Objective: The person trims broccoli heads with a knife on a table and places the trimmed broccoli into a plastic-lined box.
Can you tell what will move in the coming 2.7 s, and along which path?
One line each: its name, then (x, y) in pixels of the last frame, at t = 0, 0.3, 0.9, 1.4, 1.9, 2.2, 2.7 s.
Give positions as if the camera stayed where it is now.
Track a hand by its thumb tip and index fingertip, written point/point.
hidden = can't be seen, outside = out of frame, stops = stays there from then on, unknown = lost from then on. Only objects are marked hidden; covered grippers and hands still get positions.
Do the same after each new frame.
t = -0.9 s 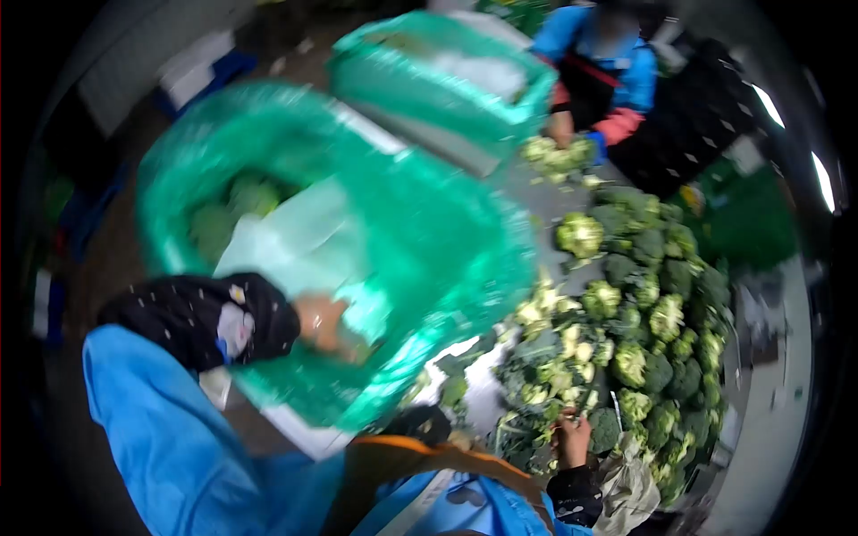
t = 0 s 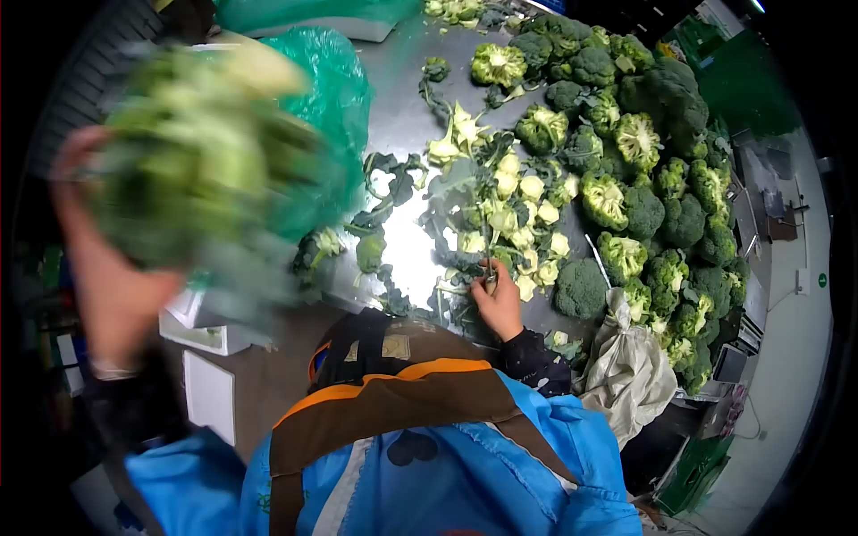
broccoli head: (201, 161) (413, 261) (419, 252) (390, 249) (425, 250) (427, 263) (433, 259)
trimming knife: (488, 263) (467, 292) (438, 256) (507, 235) (491, 200) (469, 223) (459, 285)
left hand: (197, 217)/(112, 121) (416, 289)/(390, 251) (423, 283)/(401, 243) (383, 280)/(356, 232) (400, 276)/(404, 198) (417, 300)/(416, 228) (427, 287)/(417, 227)
right hand: (476, 283)/(486, 263) (483, 307)/(485, 292) (458, 294)/(462, 282) (487, 273)/(490, 261) (459, 252)/(460, 217) (449, 252)/(462, 234) (486, 321)/(486, 312)

